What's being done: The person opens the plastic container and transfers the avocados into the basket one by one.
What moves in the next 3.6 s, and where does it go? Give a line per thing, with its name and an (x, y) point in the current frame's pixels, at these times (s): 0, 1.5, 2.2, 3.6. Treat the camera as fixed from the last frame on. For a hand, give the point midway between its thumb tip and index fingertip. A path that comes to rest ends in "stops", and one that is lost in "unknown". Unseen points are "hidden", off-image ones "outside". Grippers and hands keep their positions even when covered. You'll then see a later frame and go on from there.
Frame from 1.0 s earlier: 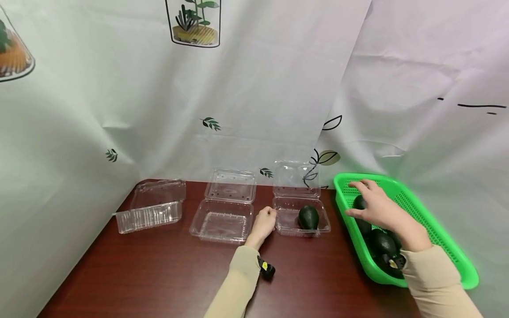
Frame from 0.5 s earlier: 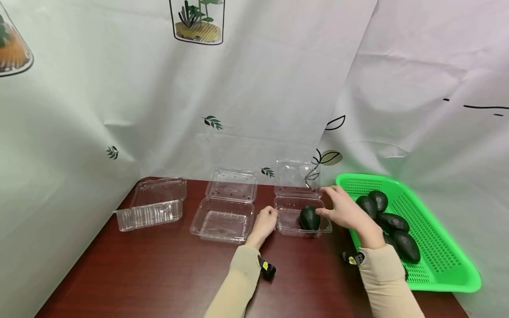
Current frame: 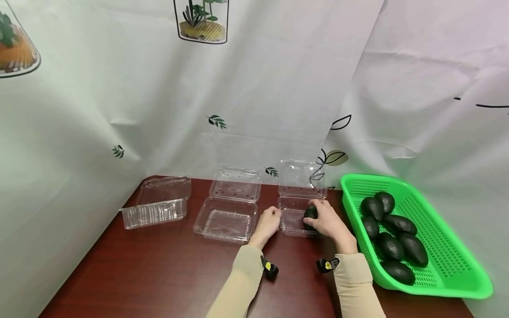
dark green avocado: (311, 216) (310, 202) (361, 190) hidden
right hand: (305, 213) (304, 201) (356, 187) unknown

